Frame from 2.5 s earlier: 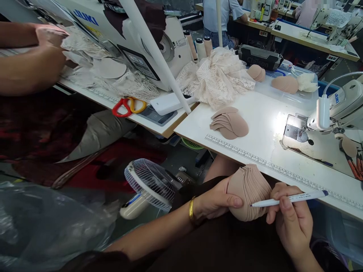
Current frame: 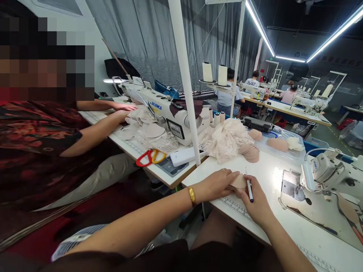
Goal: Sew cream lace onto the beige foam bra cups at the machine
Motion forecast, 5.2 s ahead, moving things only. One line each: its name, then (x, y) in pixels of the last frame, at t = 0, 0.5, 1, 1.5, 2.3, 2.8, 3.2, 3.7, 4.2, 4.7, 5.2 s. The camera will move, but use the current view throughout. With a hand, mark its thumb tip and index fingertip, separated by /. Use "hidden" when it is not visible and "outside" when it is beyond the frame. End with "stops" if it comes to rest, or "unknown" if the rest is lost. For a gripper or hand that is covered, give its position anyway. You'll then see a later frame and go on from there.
stack of beige foam bra cups: (238, 182) outside outside outside outside (253, 266) outside outside stops
white marking pen: (250, 188) (270, 258) (296, 264) (283, 270) outside outside outside outside outside stops
left hand: (231, 191)/(240, 177) (241, 269)/(259, 247) outside/(271, 269) outside (249, 247)/(261, 244) (242, 235)/(251, 229) (252, 241)/(278, 259) (237, 233)/(254, 233) unknown
right hand: (241, 190)/(243, 178) outside/(253, 251) outside/(286, 251) (282, 270)/(268, 261) outside/(287, 260) outside outside/(284, 249) outside outside outside outside

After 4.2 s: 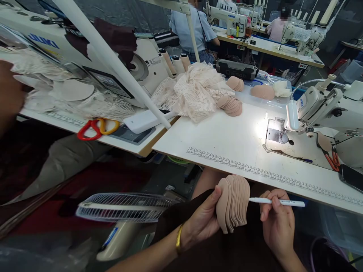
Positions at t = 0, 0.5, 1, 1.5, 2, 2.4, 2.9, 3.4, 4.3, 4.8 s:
white marking pen: (277, 202) (277, 201) (278, 201) (272, 202) (274, 204) (273, 206) (269, 205) (269, 209) (267, 209) (272, 215)
right hand: (276, 197)/(269, 202) (277, 196)/(270, 201) (275, 197)/(268, 201) (271, 198)/(264, 200) (269, 200)/(262, 202) (269, 201)/(262, 203) (265, 202)/(258, 203) (265, 206)/(257, 207) (264, 206)/(256, 207) (265, 213)/(259, 207)

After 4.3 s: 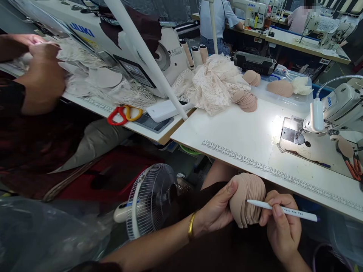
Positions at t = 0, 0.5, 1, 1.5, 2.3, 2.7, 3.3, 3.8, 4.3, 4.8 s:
stack of beige foam bra cups: (247, 199) (246, 196) (244, 191) (243, 191) (245, 193) (246, 194) (258, 188) (246, 187) (244, 193) (244, 195)
white marking pen: (282, 209) (288, 217) (280, 225) (280, 220) (278, 202) (278, 206) (289, 188) (276, 202) (295, 189) (294, 191)
left hand: (237, 180)/(255, 182) (236, 178)/(255, 182) (234, 176)/(256, 178) (232, 175)/(255, 182) (236, 177)/(257, 184) (238, 180)/(253, 179) (252, 207)/(250, 153) (235, 176)/(249, 167) (235, 196)/(252, 174) (237, 196)/(251, 175)
right hand: (278, 206)/(270, 206) (279, 213)/(274, 206) (268, 217)/(265, 205) (272, 214)/(269, 204) (277, 200)/(269, 199) (275, 204)/(267, 202) (266, 193)/(274, 174) (261, 202)/(270, 184) (292, 184)/(284, 189) (292, 186)/(284, 192)

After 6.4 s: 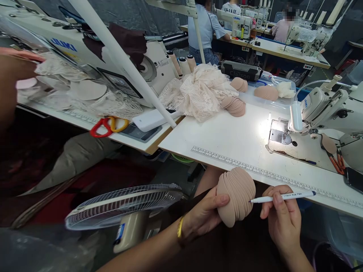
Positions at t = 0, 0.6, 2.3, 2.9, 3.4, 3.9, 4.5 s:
stack of beige foam bra cups: (236, 196) (237, 196) (238, 194) (250, 151) (255, 112) stops
white marking pen: (282, 197) (283, 199) (276, 203) (288, 198) (352, 193) (348, 183) (338, 165)
small purple pen cap: hidden hidden hidden hidden (311, 157) (313, 162) (323, 153)
left hand: (229, 197)/(242, 174) (231, 196)/(244, 180) (232, 194)/(245, 178) (259, 149)/(260, 141) (288, 156)/(291, 154) (310, 163)/(311, 164) (309, 167)/(311, 152)
right hand: (277, 194)/(269, 200) (277, 197)/(269, 200) (269, 202)/(262, 203) (285, 195)/(275, 195) (345, 187)/(336, 183) (343, 176)/(330, 174) (346, 162)/(329, 160)

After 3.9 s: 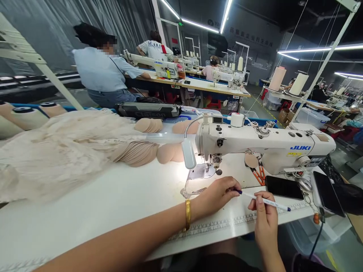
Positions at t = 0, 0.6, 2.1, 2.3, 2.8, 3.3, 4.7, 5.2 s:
white marking pen: (267, 202) (258, 184) hidden hidden hidden hidden (266, 177) (266, 177)
small purple pen cap: (238, 191) (243, 178) hidden hidden hidden hidden hidden hidden
black thread snips: hidden hidden hidden hidden hidden (190, 233) (230, 191) (230, 191)
cream lace piece: hidden hidden hidden hidden hidden hidden (159, 232) (152, 234)
left hand: (237, 193)/(239, 193) (232, 202)/(235, 180) (60, 130)/(48, 126) unknown
right hand: (260, 197)/(254, 198) (259, 180)/(254, 181) unknown

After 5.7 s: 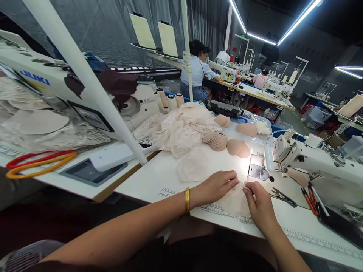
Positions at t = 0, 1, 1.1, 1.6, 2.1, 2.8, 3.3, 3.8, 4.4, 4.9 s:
cream lace piece: (235, 199) (254, 188) (254, 189) (249, 195) (243, 173) (234, 168) (235, 169) (235, 169) (239, 166) (239, 165)
single beige foam bra cup: hidden (232, 153) (240, 163) (233, 216) (245, 175) (254, 182) (257, 184) (258, 184) (254, 182) (253, 181)
left hand: (239, 181)/(234, 188) (232, 149)/(232, 145) (234, 157)/(233, 153) (252, 211)/(262, 179) (228, 168)/(231, 171) (249, 184)/(245, 188) (250, 184)/(248, 189) unknown
right hand: (245, 190)/(243, 189) (271, 180)/(268, 188) (268, 182)/(265, 189) (250, 201)/(247, 201) (260, 188)/(252, 188) (265, 188)/(255, 185) (265, 191)/(255, 189) (266, 192)/(256, 192) (265, 188)/(257, 183) (266, 184)/(258, 180)

